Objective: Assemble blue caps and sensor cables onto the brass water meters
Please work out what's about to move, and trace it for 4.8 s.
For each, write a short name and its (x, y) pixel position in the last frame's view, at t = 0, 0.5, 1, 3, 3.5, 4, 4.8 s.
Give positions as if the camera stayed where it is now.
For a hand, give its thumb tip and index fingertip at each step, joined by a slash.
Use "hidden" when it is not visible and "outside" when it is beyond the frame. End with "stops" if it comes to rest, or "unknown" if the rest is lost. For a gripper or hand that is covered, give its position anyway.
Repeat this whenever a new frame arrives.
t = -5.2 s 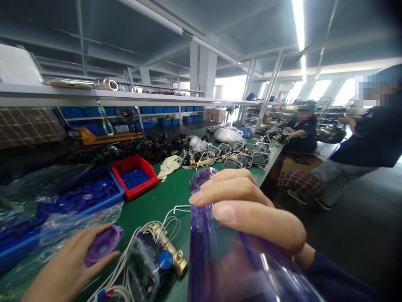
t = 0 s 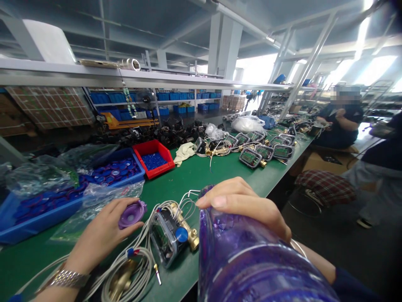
translucent purple water bottle: (245, 253) (258, 249) (266, 251) hidden hidden (212, 239) (195, 231)
purple bottle lid: (131, 215) (131, 214) (132, 214) (131, 216) (131, 213) (130, 208) (161, 236)
left hand: (142, 222)/(137, 201) (141, 222)/(137, 200) (141, 222)/(137, 200) (139, 222)/(137, 200) (139, 221)/(136, 200) (141, 216)/(134, 191) (175, 253)/(178, 210)
right hand: (217, 258)/(217, 201) (230, 247)/(234, 198) (235, 260)/(244, 206) unknown

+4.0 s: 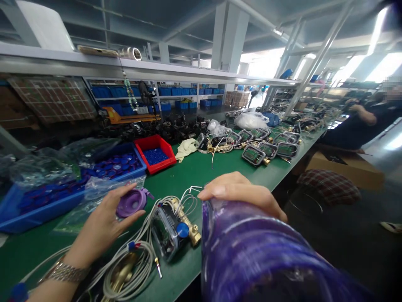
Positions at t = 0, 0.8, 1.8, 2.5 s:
translucent purple water bottle: (219, 238) (198, 228) (205, 235) (212, 246)
purple bottle lid: (131, 203) (162, 232) (193, 224) (192, 222)
left hand: (142, 211)/(136, 186) (176, 249)/(180, 207) (190, 247)/(181, 189) (178, 270)/(177, 219)

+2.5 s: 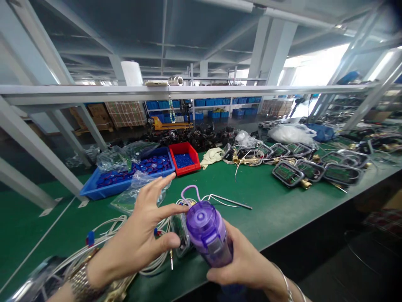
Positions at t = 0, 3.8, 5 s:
translucent purple water bottle: (217, 247) (160, 73) (160, 73)
brass water meter with blue cap and cable: hidden (98, 283) (104, 269)
left hand: (185, 251)/(191, 216) (61, 297)/(73, 282) outside/(114, 301)
right hand: (210, 282)/(200, 228) (176, 238)/(170, 235) (115, 241)/(114, 245)

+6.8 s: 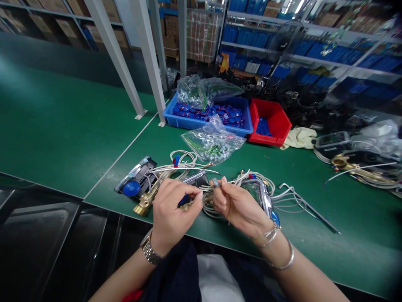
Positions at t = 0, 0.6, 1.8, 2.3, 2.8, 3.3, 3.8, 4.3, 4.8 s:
brass water meter with blue cap and cable: (192, 191) (192, 191) (192, 191) (190, 195) (183, 210) (186, 204) (188, 202) (189, 198) (191, 199)
green seal wire with metal seal: (214, 183) (214, 183) (208, 186) (198, 188) (194, 181) (194, 178) (196, 178) hidden hidden
left hand: (199, 193)/(200, 195) (201, 193)/(201, 195) (202, 191)/(204, 191) (195, 189)/(201, 185) (191, 183)/(197, 180) (192, 182)/(197, 179) (191, 180)/(197, 174) (190, 178)/(195, 176) (195, 179)/(197, 176)
right hand: (221, 178)/(223, 201) (220, 178)/(226, 203) (214, 181)/(210, 193) (205, 193)/(200, 194) (199, 183)/(199, 186) (201, 180)/(197, 184) (199, 175)/(198, 187) (194, 177)/(195, 175) (200, 172)/(201, 179)

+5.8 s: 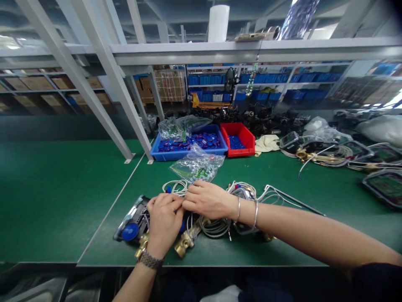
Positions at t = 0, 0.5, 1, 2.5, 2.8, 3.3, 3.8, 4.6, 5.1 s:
clear plastic bag of wire seals: (198, 165) (193, 167) (191, 168) (187, 166) stops
green seal wire with metal seal: hidden hidden hidden (173, 198) (171, 201) (171, 201) (171, 200) (167, 204) (172, 208)
left hand: (182, 204)/(187, 207) (183, 216)/(185, 198) (176, 221)/(181, 205) (183, 229)/(171, 210) (182, 229)/(172, 209) (181, 229)/(172, 209) (181, 229)/(172, 210) (182, 228)/(170, 211) (178, 217)/(179, 213)
right hand: (188, 210)/(189, 209) (203, 173)/(203, 169) (199, 162)/(201, 165) (175, 196)/(175, 199) (172, 198)/(172, 200) (172, 196)/(171, 198) (172, 195)/(173, 198) (167, 201)/(166, 202) (173, 202)/(169, 199)

